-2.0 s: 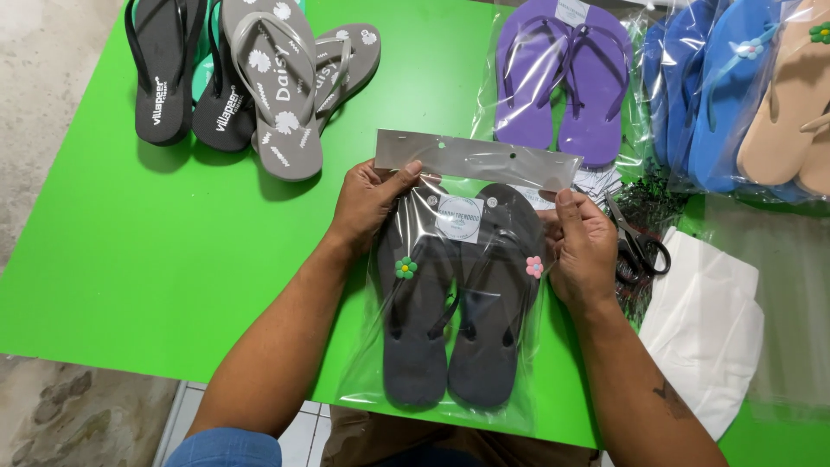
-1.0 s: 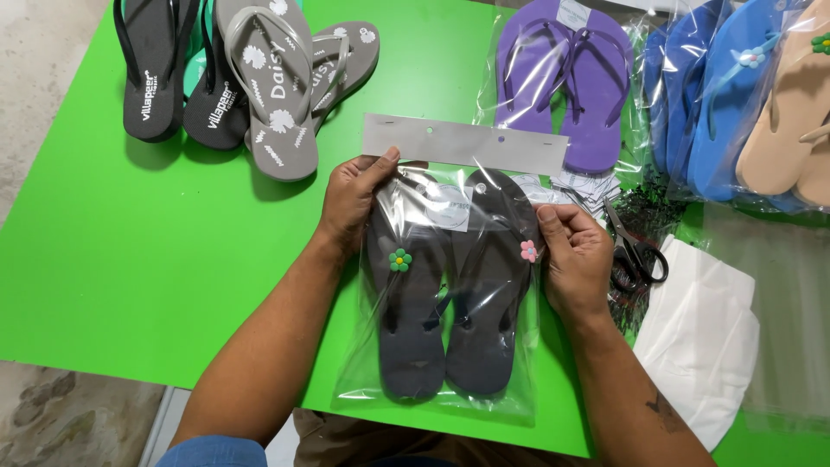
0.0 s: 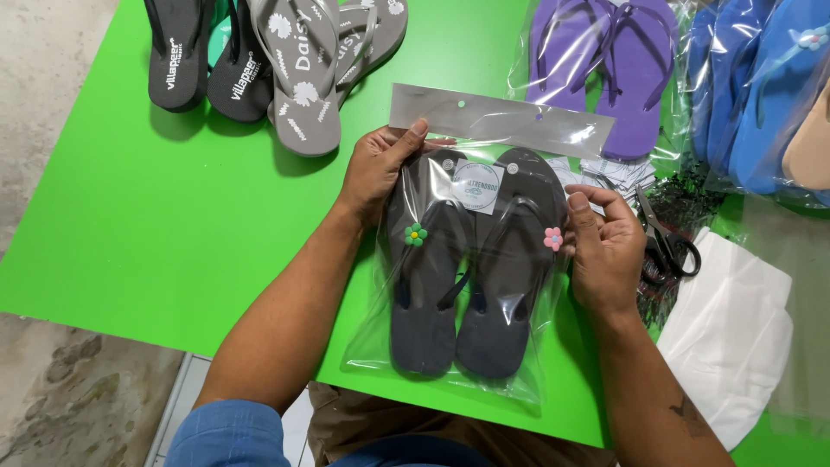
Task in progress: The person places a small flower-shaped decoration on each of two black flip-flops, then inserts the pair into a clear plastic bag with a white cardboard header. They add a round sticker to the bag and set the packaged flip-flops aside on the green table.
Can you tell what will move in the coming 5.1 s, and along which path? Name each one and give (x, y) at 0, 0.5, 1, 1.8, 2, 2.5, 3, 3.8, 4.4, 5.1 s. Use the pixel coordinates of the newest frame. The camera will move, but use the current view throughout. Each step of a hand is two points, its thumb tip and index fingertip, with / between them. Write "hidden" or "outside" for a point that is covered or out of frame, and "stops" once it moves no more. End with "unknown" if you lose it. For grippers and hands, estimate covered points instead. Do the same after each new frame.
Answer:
black flip-flops in clear bag with header: (472, 249) (489, 260) (502, 248) (493, 249) (487, 262) (482, 260) (483, 257) (486, 258) (485, 258) (484, 245)
left hand: (429, 121)/(431, 146) (426, 135)/(433, 144) (429, 170)/(436, 170) (443, 150)/(447, 158) (447, 139)/(448, 160) (439, 137)/(440, 161) (437, 137)/(440, 159) (441, 144)/(445, 149) (441, 144)/(443, 154) (431, 127)/(434, 147)
right hand: (579, 195)/(572, 193) (597, 189)/(579, 190) (617, 189)/(599, 193) (612, 188)/(590, 188) (594, 190)/(575, 194) (597, 191)/(574, 194) (587, 191)/(568, 196) (589, 191)/(573, 199) (582, 190)/(570, 193) (588, 191)/(576, 189)

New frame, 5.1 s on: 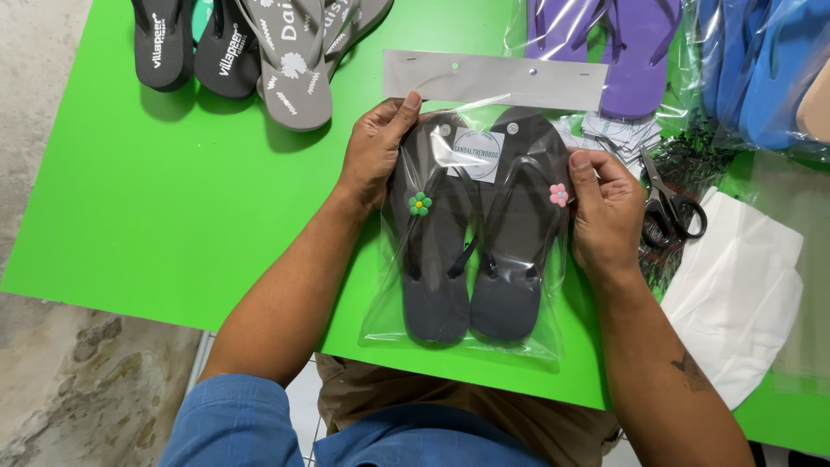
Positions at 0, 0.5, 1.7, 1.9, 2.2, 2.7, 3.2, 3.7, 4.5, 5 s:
black flip-flops in clear bag with header: (479, 213) (465, 177) (545, 121) (592, 45) outside outside outside outside outside outside
gray Daisy flip-flop: (289, 34) (289, 34) (289, 34) (289, 34) (289, 34) (289, 34) (289, 34) (289, 34) (289, 34) (272, 7)
left hand: (420, 92)/(424, 113) (378, 80)/(389, 95) (453, 93)/(458, 81) (514, 61)/(503, 27) (546, 26)/outside (561, 39)/outside (566, 73)/outside (565, 73)/outside (477, 189)/(457, 143) (322, 89)/(235, 24)
right hand: (585, 151)/(573, 151) (541, 265)/(546, 223) (582, 243)/(597, 183) (622, 176)/(642, 124) (664, 96)/(697, 50) (683, 76)/(690, 89) (606, 95)/(647, 43) (597, 97)/(637, 48) (490, 236)/(500, 232) (493, 233)/(498, 239)

